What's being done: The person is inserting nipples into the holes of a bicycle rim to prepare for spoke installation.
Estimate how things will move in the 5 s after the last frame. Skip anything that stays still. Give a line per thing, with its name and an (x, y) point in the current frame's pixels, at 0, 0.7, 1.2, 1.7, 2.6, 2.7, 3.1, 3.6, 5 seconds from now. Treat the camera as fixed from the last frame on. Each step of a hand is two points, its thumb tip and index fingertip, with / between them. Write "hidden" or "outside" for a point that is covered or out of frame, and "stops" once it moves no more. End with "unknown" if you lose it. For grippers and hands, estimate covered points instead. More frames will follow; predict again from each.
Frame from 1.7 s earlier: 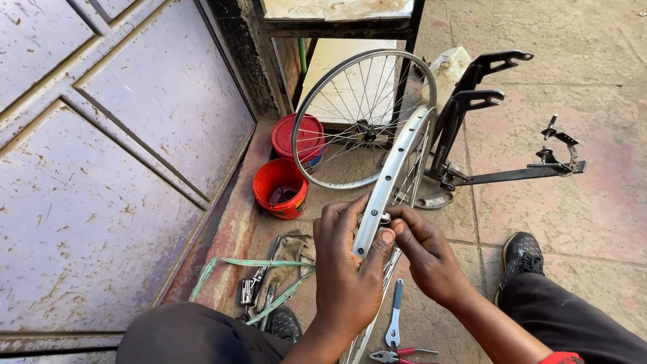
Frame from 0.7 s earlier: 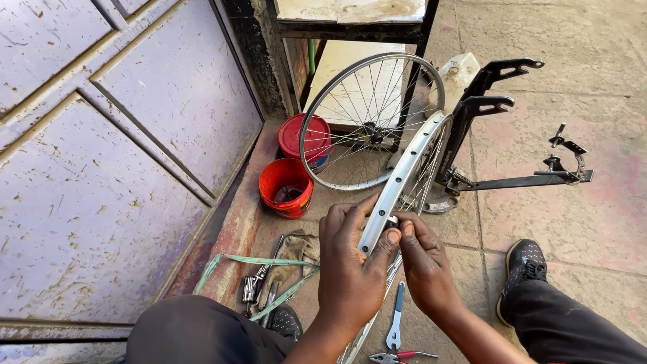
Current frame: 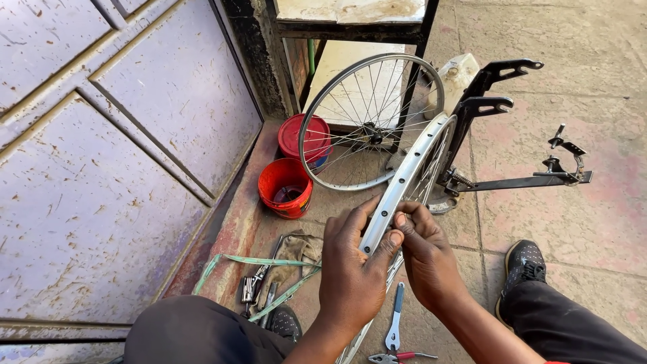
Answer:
right hand: (399, 221)/(393, 210) (406, 216)/(395, 228) (388, 235)/(375, 218) (409, 211)/(386, 238) (405, 221)/(393, 239) (387, 239)/(375, 214) (400, 222)/(383, 226) (399, 224)/(390, 238) (399, 217)/(394, 225)

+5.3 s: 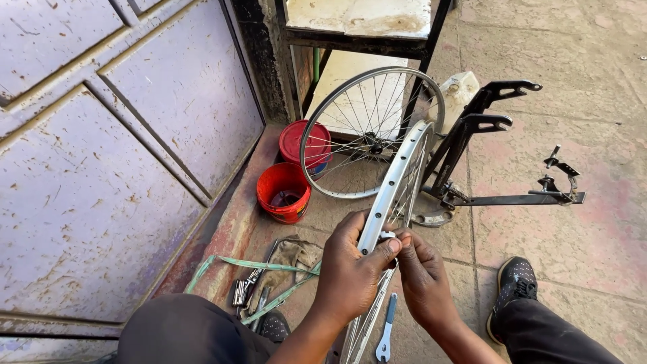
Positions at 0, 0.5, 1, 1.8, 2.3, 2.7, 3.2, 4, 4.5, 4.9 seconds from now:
silver spoked bicycle wheel: (377, 218) (392, 221) (384, 222) (390, 218) (389, 217) (390, 219) (394, 219) (394, 218) (403, 226) (399, 222)
round metal spoke wrench: (387, 236) (420, 221) (421, 212) (409, 226) (400, 231) (396, 229) (401, 227) (400, 230) (407, 238) (407, 236)
left hand: (397, 245)/(393, 231) (408, 253)/(399, 229) (396, 251)/(396, 237) (388, 247)/(386, 232) (392, 241)/(387, 218) (396, 239)/(393, 212) (398, 243)/(393, 219) (405, 245)/(395, 218) (413, 250)/(401, 218) (407, 244)/(399, 217)
right hand: (400, 241)/(378, 236) (440, 221)/(424, 229) (434, 223)/(433, 220) (412, 240)/(408, 209) (390, 244)/(385, 220) (406, 231)/(384, 215) (407, 226)/(384, 223) (402, 240)/(391, 224) (410, 231)/(406, 238) (395, 250)/(398, 223)

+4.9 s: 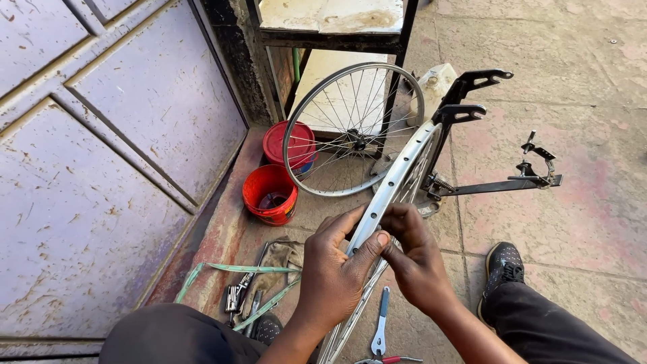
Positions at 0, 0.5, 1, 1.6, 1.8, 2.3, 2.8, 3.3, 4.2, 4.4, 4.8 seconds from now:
round metal spoke wrench: (384, 230) (383, 228) (382, 226) (385, 224) (383, 223) (378, 223) (373, 222) (380, 225) (383, 221) (383, 220) (378, 218)
right hand: (373, 244)/(375, 218) (389, 226)/(386, 219) (385, 237)/(368, 227) (386, 233)/(373, 218) (373, 251)/(381, 212) (383, 215)/(385, 210) (371, 239)/(365, 217) (384, 215)/(375, 230) (381, 221)/(384, 218) (398, 212)/(374, 228) (384, 226)/(367, 226)

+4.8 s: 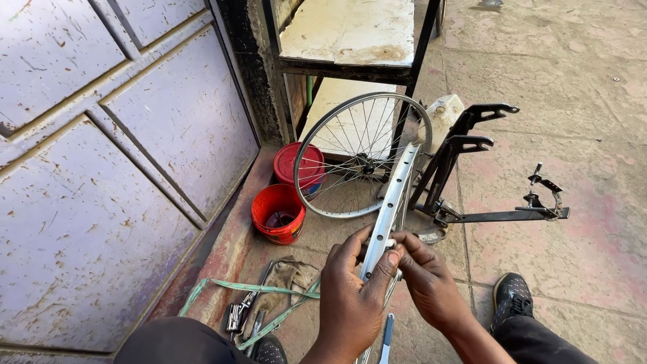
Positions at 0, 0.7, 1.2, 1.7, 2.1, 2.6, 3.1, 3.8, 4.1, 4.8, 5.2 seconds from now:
right hand: (396, 252)/(379, 250) (400, 241)/(384, 248) (396, 241)/(387, 236) (395, 246)/(387, 226) (394, 240)/(391, 236) (390, 256)/(377, 242) (397, 244)/(380, 254) (405, 236)/(381, 250) (390, 260)/(381, 241) (394, 257)/(381, 243) (400, 250)/(380, 243)

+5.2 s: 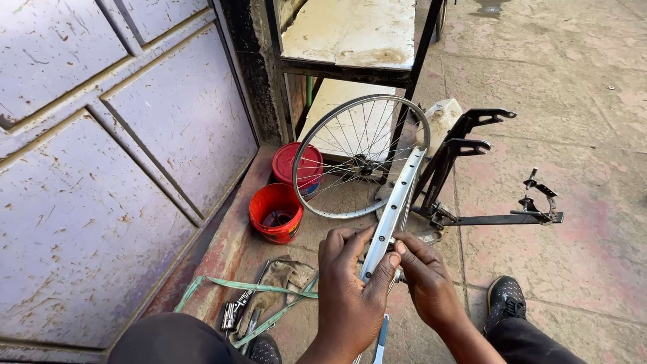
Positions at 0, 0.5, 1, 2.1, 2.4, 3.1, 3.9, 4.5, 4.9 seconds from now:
silver spoked bicycle wheel: (383, 236) (381, 236) (378, 235) (372, 232) (372, 230) (370, 230) (382, 235) (372, 231) (374, 231)
left hand: (392, 256)/(378, 232) (390, 254)/(378, 232) (390, 250)/(376, 229) (379, 249)/(371, 218) (378, 246)/(368, 221) (378, 247)/(369, 221) (388, 259)/(379, 227) (378, 249)/(374, 227) (385, 248)/(375, 229)
right hand: (400, 250)/(380, 242) (397, 257)/(383, 242) (394, 256)/(382, 233) (396, 244)/(378, 249) (390, 253)/(378, 238) (390, 252)/(376, 232) (393, 237)/(392, 236) (375, 265)/(376, 228) (388, 246)/(377, 231)

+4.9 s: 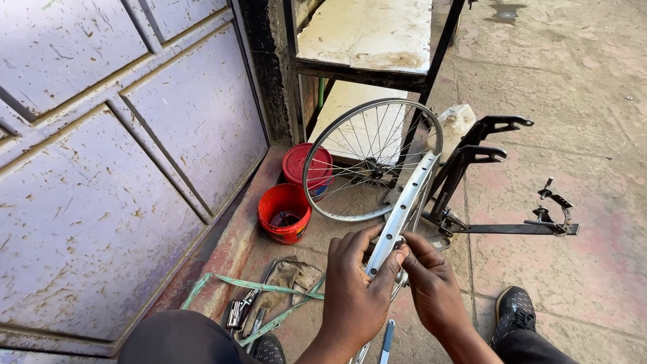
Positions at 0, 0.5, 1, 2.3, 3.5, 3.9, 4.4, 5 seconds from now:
silver spoked bicycle wheel: (389, 237) (388, 237) (398, 237) (399, 239) (398, 241) (400, 240) (403, 243) (393, 240)
left hand: (401, 253)/(390, 235) (392, 259)/(386, 226) (402, 264)/(394, 230) (407, 262)/(397, 237) (408, 263)/(396, 240) (409, 263)/(398, 233) (409, 263)/(400, 238) (405, 261)/(395, 235)
right hand: (401, 252)/(390, 237) (397, 260)/(395, 232) (425, 238)/(389, 245) (416, 247)/(397, 248) (404, 263)/(400, 241) (413, 246)/(395, 253) (418, 255)/(398, 256) (406, 260)/(400, 241)

